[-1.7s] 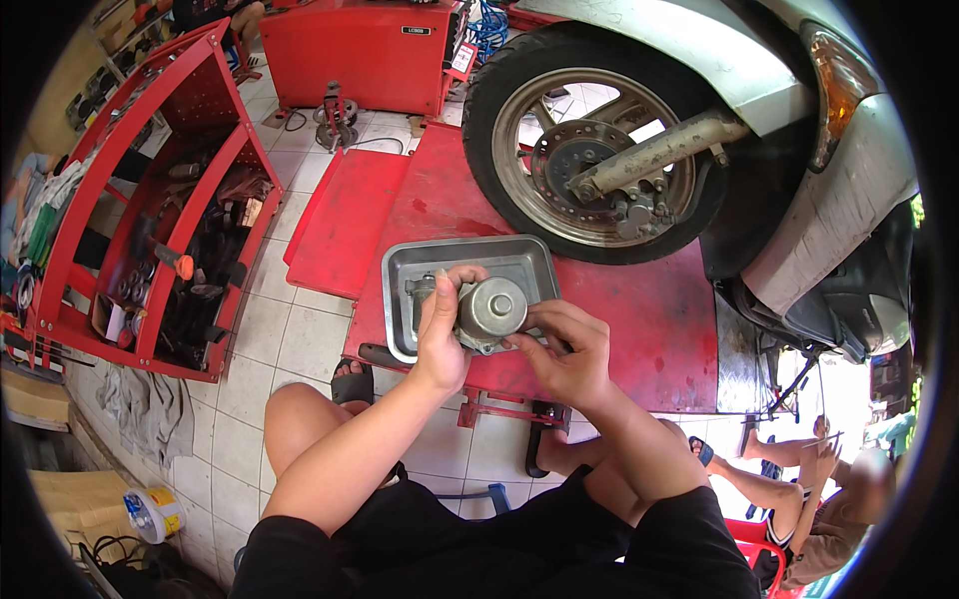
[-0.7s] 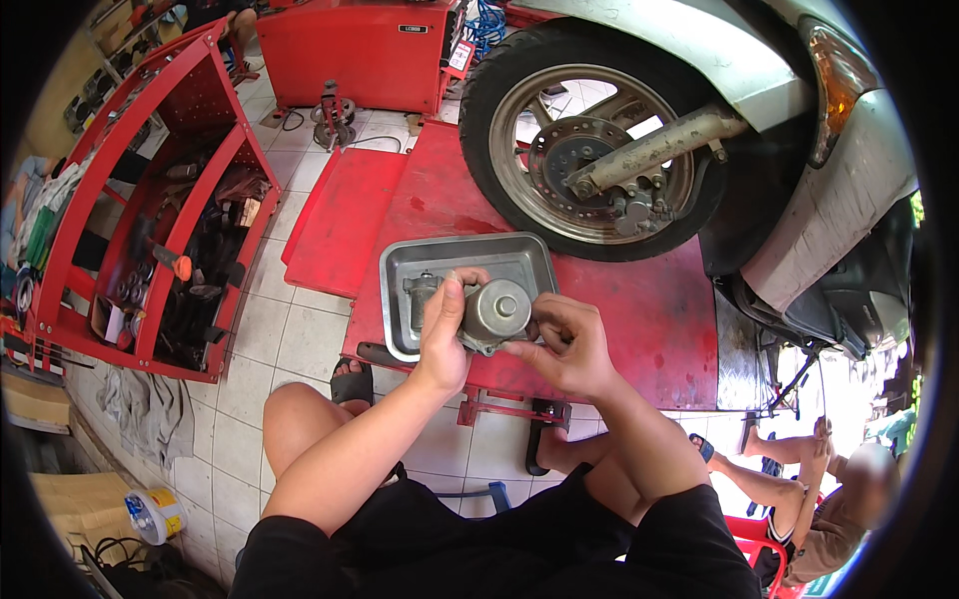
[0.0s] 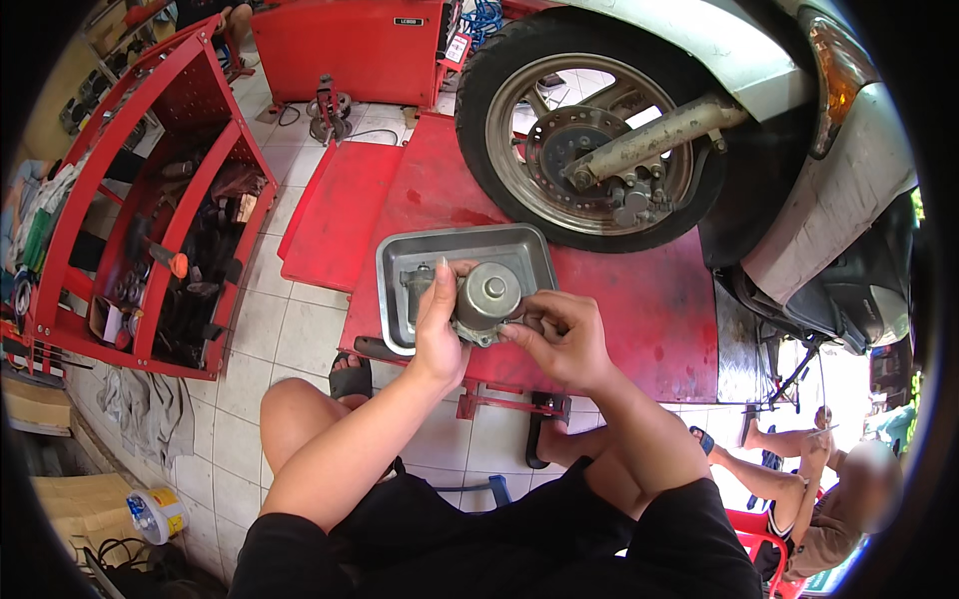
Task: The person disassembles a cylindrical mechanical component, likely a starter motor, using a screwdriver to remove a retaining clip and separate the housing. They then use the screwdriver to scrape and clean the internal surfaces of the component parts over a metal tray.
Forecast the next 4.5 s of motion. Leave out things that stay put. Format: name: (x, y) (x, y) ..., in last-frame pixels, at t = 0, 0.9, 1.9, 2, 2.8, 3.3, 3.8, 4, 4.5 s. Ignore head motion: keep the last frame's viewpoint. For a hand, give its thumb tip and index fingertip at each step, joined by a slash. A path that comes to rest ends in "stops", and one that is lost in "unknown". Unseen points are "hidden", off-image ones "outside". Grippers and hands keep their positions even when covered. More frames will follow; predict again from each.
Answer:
grey cylindrical starter motor: (487, 299) (493, 307) (499, 314) (498, 315) (496, 314) (495, 315) (484, 302) (462, 288) (448, 282)
long black screwdriver shaft: (539, 325) (544, 332) (548, 340) (548, 341) (549, 342) (546, 342) (566, 321) (563, 307) (537, 290)
left hand: (433, 262)/(482, 268) (440, 272)/(489, 277) (451, 278)/(493, 289) (449, 279)/(490, 288) (447, 278)/(488, 286) (444, 278)/(487, 283) (424, 266)/(480, 272) (399, 254)/(470, 266) (388, 252)/(458, 261)
right hand: (507, 332)/(514, 311) (516, 333)/(518, 314) (515, 341)/(528, 330) (515, 345)/(527, 331) (510, 345)/(526, 330) (507, 351)/(526, 327) (525, 315)/(545, 286) (544, 271)/(552, 258) (511, 270)/(521, 253)

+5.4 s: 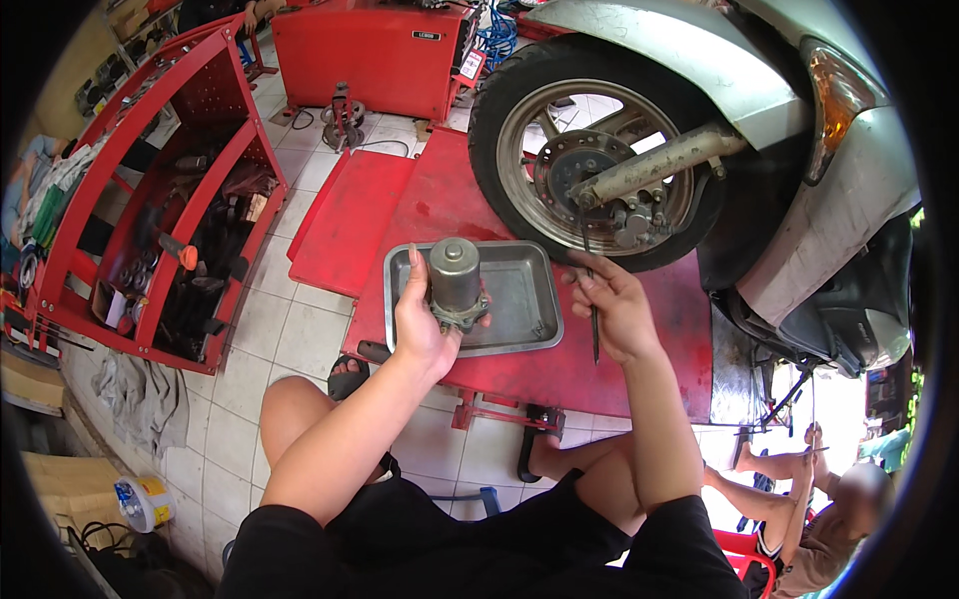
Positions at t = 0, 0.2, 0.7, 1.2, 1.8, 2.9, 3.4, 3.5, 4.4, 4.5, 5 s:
grey cylindrical starter motor: (456, 280) (459, 285) (484, 308) (489, 313) (496, 320) (503, 328) (508, 339) stops
long black screwdriver shaft: (590, 288) (631, 303) (602, 297) (604, 306) (606, 316) (594, 318) stops
left hand: (403, 252)/(463, 261) (410, 254)/(468, 266) (440, 267)/(493, 290) unknown
right hand: (581, 283)/(573, 248) (628, 311)/(599, 263) (599, 300)/(595, 277) (586, 316)/(579, 301) (580, 322)/(577, 316) (567, 332)/(572, 316) (586, 319)/(588, 282) (580, 328)/(585, 290) (575, 335)/(580, 310) (571, 336)/(578, 315) (583, 339)/(585, 306)

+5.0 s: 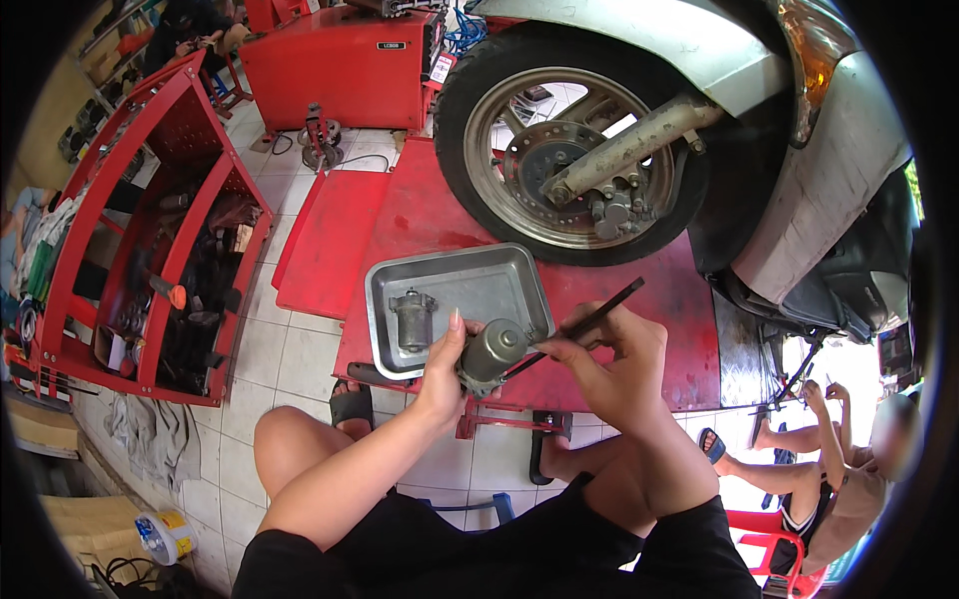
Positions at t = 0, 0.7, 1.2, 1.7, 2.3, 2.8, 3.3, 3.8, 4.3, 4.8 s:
grey cylindrical starter motor: (493, 353) (494, 353) (494, 355) (494, 355) (485, 361) (466, 351) (476, 325) (455, 279) (419, 274) (425, 277)
long black screwdriver shaft: (575, 328) (577, 326) (574, 331) (571, 332) (558, 330) (533, 284) (533, 256) (604, 246) (511, 318) (505, 310)
left hand: (445, 311)/(490, 333) (447, 310)/(492, 334) (450, 312)/(492, 336) (448, 313)/(492, 335) (443, 312)/(495, 335) (414, 297)/(479, 315) (435, 277)/(489, 288) (408, 243)/(463, 256) (382, 242)/(427, 246) (388, 243)/(431, 251)
right hand: (565, 345)/(565, 310) (560, 335)/(562, 300) (557, 341)/(556, 321) (550, 351)/(551, 335) (549, 352)/(542, 333) (526, 329)/(539, 306) (532, 297)/(539, 281) (593, 242)/(587, 232) (509, 322)/(507, 316) (501, 321)/(501, 313)

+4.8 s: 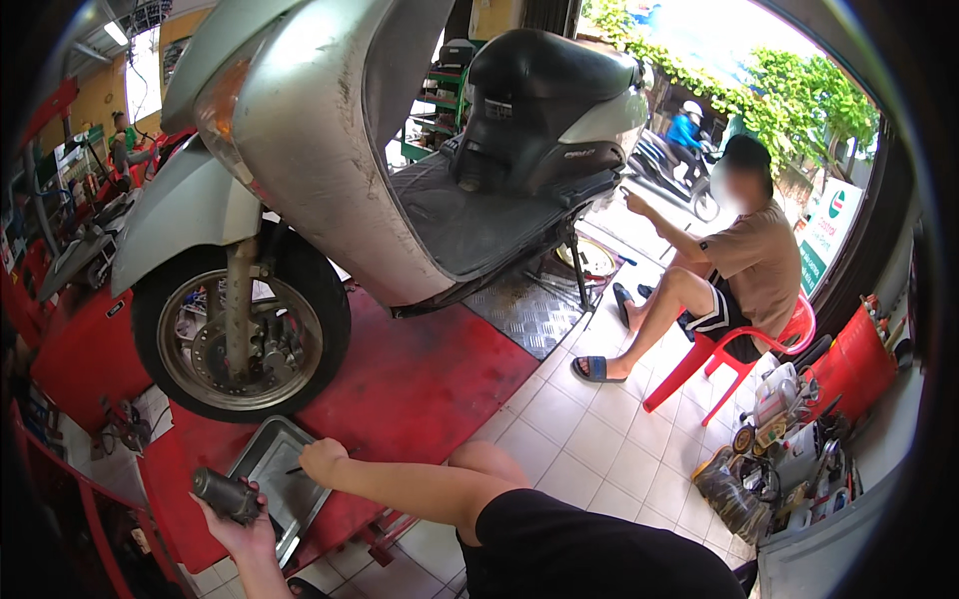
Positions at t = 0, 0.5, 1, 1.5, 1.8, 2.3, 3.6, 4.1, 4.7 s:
grey cylindrical starter motor: (228, 496) (256, 496) (296, 512) (309, 513) (307, 513) (302, 509) (311, 503) stops
long black screwdriver shaft: (315, 463) (305, 464) (288, 467) (317, 510) (319, 511) (320, 513) (283, 456) (299, 471) (299, 480)
left hand: (190, 492)/(217, 475) (207, 490)/(246, 473) (236, 502)/(290, 488) (243, 497)/(307, 475) (243, 501)/(303, 474) (239, 500)/(298, 474) (248, 497)/(298, 481) (264, 497)/(297, 481) (260, 497)/(299, 484)
right hand: (319, 472)/(316, 466) (291, 433)/(289, 415) (279, 501)/(271, 485) (321, 517)/(312, 515) (321, 513)/(316, 516) (322, 510)/(318, 513) (281, 449)/(269, 446) (298, 482)/(283, 481) (297, 498)/(281, 495)

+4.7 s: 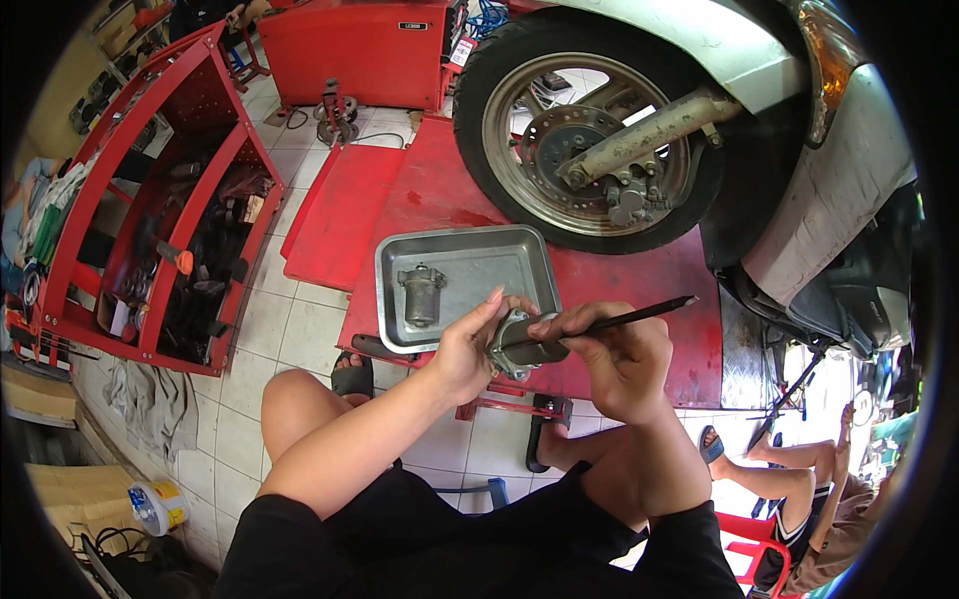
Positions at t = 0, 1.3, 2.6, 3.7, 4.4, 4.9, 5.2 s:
grey cylindrical starter motor: (526, 343) (521, 342) (520, 342) (516, 342) (509, 339) (502, 316) (504, 319)
long black screwdriver shaft: (599, 325) (592, 325) (590, 333) (584, 328) (569, 344) (555, 371) (565, 387)
left hand: (490, 286)/(534, 309) (484, 285)/(527, 313) (483, 286)/(526, 313) (484, 286)/(526, 310) (474, 288)/(510, 310) (459, 268)/(499, 286) (456, 274)/(501, 285)
right hand: (569, 335)/(564, 320) (576, 334)/(576, 293) (565, 342)/(575, 300) (554, 339)/(551, 314) (522, 354)/(541, 339) (519, 371)/(520, 351) (507, 375)/(517, 360)

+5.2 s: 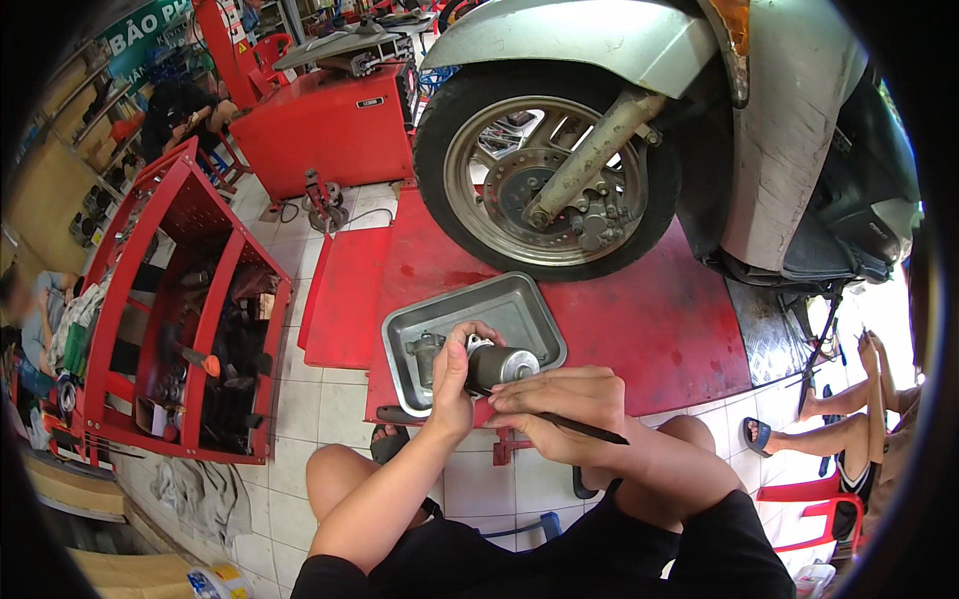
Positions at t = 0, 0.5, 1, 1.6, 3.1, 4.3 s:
grey cylindrical starter motor: (499, 368) (459, 356) (424, 340) (432, 374) (494, 385) (491, 379)
long black screwdriver shaft: (557, 419) (517, 377) (559, 329) (550, 341) (533, 329) (514, 327)
left hand: (443, 340)/(492, 337) (397, 326)/(445, 333) (387, 324)/(435, 323) (379, 310)/(483, 322) (463, 368)/(481, 343) (458, 342)/(478, 347)
right hand: (503, 419)/(506, 406) (482, 393)/(479, 377) (545, 340)/(553, 336) (546, 355)/(545, 340) (489, 361)/(496, 351) (496, 358)/(509, 350)

